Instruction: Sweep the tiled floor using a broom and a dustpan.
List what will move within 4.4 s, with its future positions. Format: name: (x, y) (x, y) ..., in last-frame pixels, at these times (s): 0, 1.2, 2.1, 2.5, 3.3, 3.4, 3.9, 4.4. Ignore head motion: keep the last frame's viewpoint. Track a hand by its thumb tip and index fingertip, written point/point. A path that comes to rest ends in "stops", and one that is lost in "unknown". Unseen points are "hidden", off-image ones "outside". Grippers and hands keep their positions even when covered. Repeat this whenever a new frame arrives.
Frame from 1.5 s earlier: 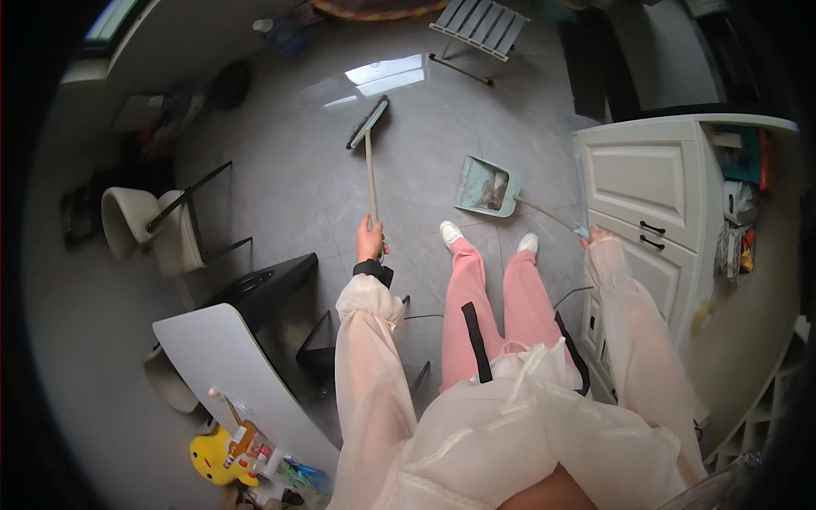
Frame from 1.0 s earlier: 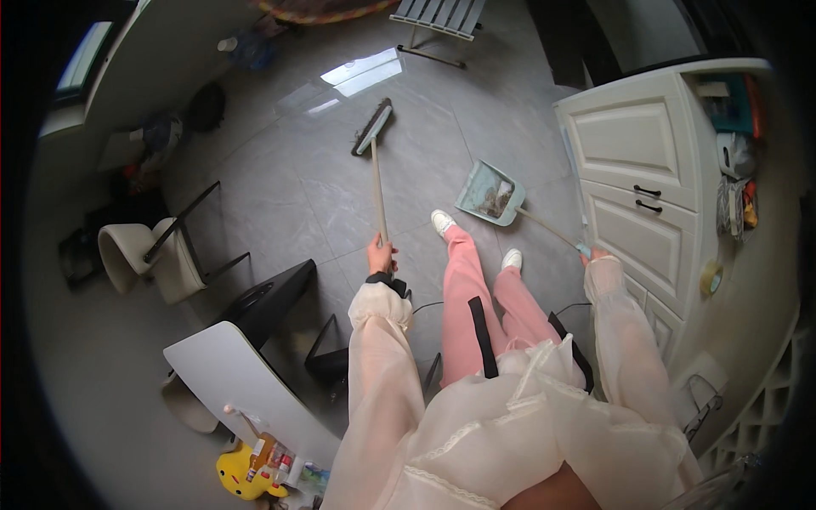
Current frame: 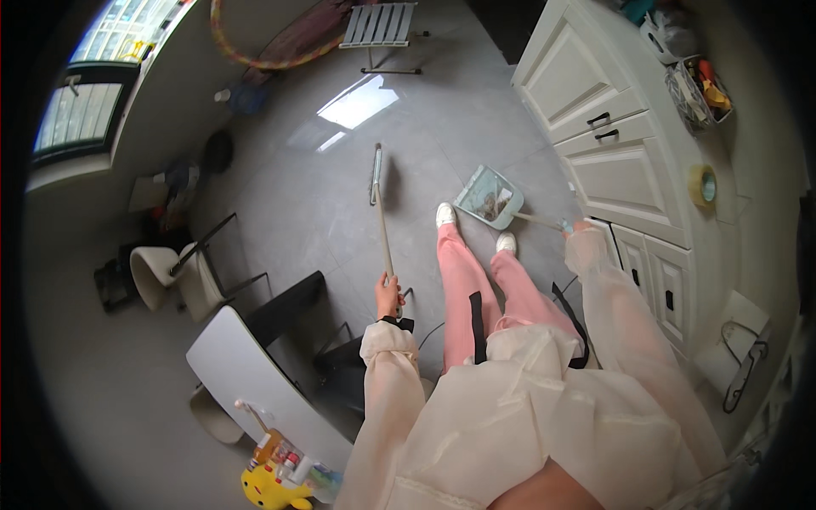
long-handled broom: (381, 210) (429, 145) (440, 191) (448, 109) (436, 35) (445, 41) (460, 92) (472, 42)
light blue long-handled dustpan: (490, 198) (504, 181) (528, 219) (528, 198) (516, 170) (515, 169) (518, 171) (523, 173)
left hand: (395, 277)/(388, 272) (392, 216)/(394, 205) (410, 268)/(406, 254) (414, 181)/(411, 169) (418, 70)/(419, 66) (423, 80)/(423, 75) (408, 144)/(410, 136) (441, 81)/(440, 76)
right hand: (566, 237)/(576, 234) (561, 247)/(569, 250) (571, 276)/(574, 275) (570, 263)/(575, 264) (562, 274)/(571, 281) stops

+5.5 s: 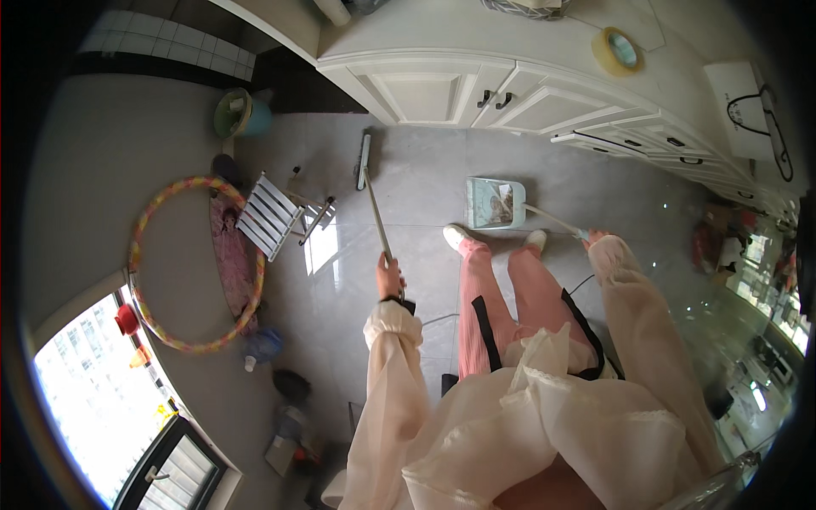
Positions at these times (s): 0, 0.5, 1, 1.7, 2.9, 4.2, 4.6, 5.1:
long-handled broom: (374, 198) (437, 225) (462, 278) (418, 279) (488, 333) (517, 298) (482, 270) (488, 273)
light blue long-handled dustpan: (496, 204) (512, 212) (538, 234) (513, 236) (571, 250) (559, 247) stops
left hand: (395, 261)/(386, 251) (448, 310)/(439, 294) (494, 352)/(481, 344) (462, 312)/(450, 305) (524, 369)/(511, 365) (547, 332)/(535, 326) (506, 323)/(494, 313) (498, 349)/(491, 335)
right hand: (585, 243)/(594, 238) (584, 235)/(592, 230) (590, 250)/(590, 246) (584, 240)/(589, 233) (626, 256)/(626, 251) stops

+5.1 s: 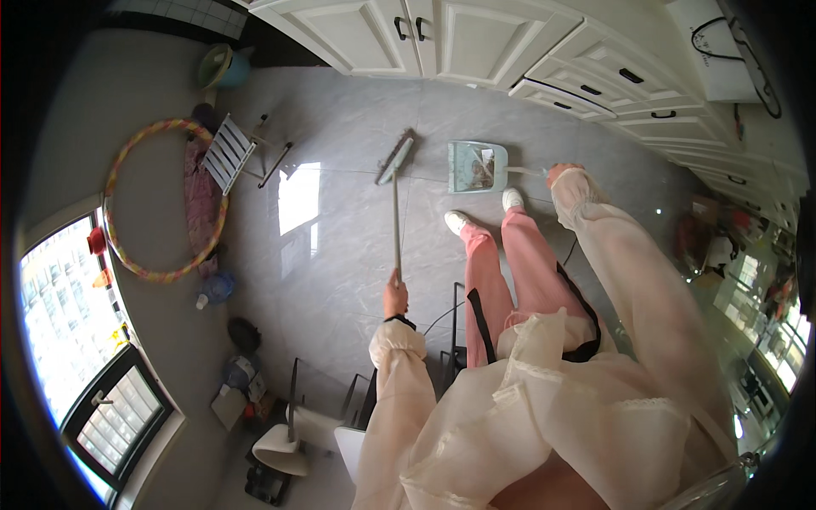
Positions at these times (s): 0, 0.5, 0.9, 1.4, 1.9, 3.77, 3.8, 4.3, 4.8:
long-handled broom: (395, 198) (376, 239) (399, 247) (487, 243) (458, 248) (499, 254) (495, 251) (432, 214) (473, 213)
light blue long-handled dustpan: (478, 167) (473, 174) (486, 183) (512, 180) (508, 189) (566, 208) (565, 207) (575, 200) (576, 194)
left hand: (401, 284)/(397, 270) (410, 304)/(400, 297) (438, 301)/(427, 292) (507, 319)/(496, 306) (473, 335)/(463, 324) (510, 316)/(497, 307) (505, 314)/(492, 306) (447, 270)/(434, 262) (487, 269)/(478, 257)
right hand: (554, 180)/(558, 178) (562, 192)/(569, 185) (569, 206)/(569, 201) (553, 206)/(551, 200) (565, 208)/(564, 204) (621, 237)/(620, 233) (622, 239)/(622, 235) (630, 243)/(634, 243) (629, 233)/(634, 232)

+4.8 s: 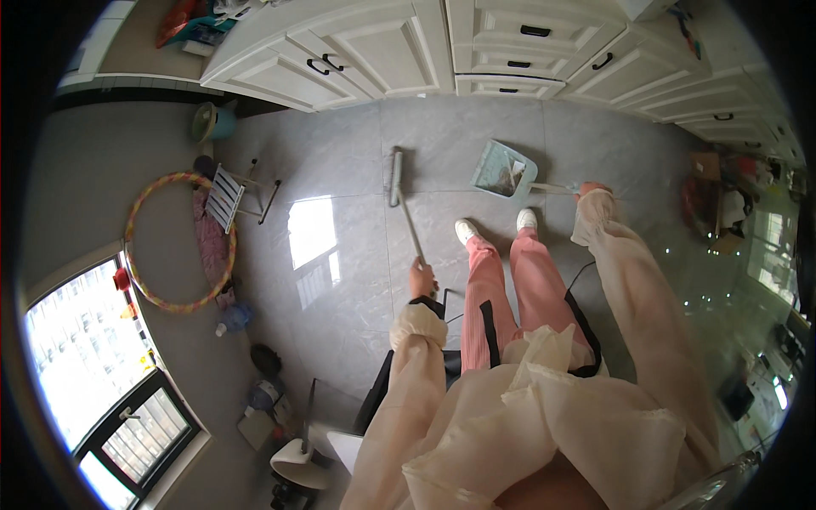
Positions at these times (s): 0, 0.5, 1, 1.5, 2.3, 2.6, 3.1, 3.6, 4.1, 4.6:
long-handled broom: (407, 214) (501, 225) (439, 254) (382, 304) (263, 236) (209, 207) (169, 171) (158, 113) (160, 58) (174, 24)
light blue long-handled dustpan: (505, 171) (522, 176) (510, 186) (469, 213) (257, 171) (214, 164) (181, 133) (172, 86) (172, 33) (197, 6)
left hand: (428, 265)/(422, 255) (505, 288)/(498, 275) (471, 313)/(464, 307) (411, 329)/(414, 329) (292, 275)/(294, 272) (233, 242)/(237, 242) (178, 201)/(182, 199) (155, 147)/(160, 143) (151, 89)/(155, 88) (163, 46)/(168, 47)
right hand: (578, 198)/(586, 196) (584, 200)/(585, 198) (605, 228)/(610, 226) (567, 222)/(577, 216) (327, 142)/(341, 130) (264, 135)/(277, 122) (209, 119)/(220, 110) (188, 88)/(194, 88) (178, 44)/(183, 44) (203, 10)/(208, 10)

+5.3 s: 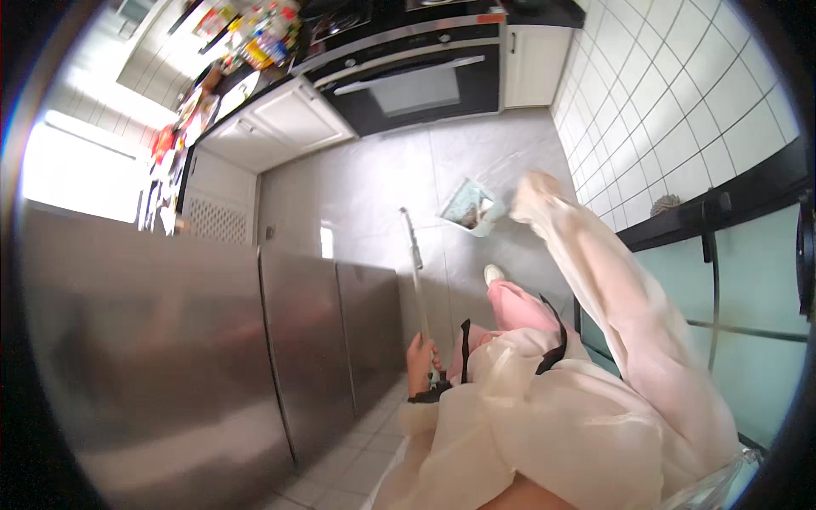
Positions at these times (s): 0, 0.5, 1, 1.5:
long-handled broom: (416, 274) (362, 236) (319, 205) (286, 181)
light blue long-handled dustpan: (473, 208) (378, 163) (306, 134) (259, 119)
left hand: (432, 343)/(425, 332) (377, 270)/(374, 267) (325, 224)/(325, 225) (313, 194)/(311, 204)
right hand: (519, 193)/(526, 199) (352, 86)/(362, 86) (293, 68)/(300, 65) (265, 92)/(269, 90)

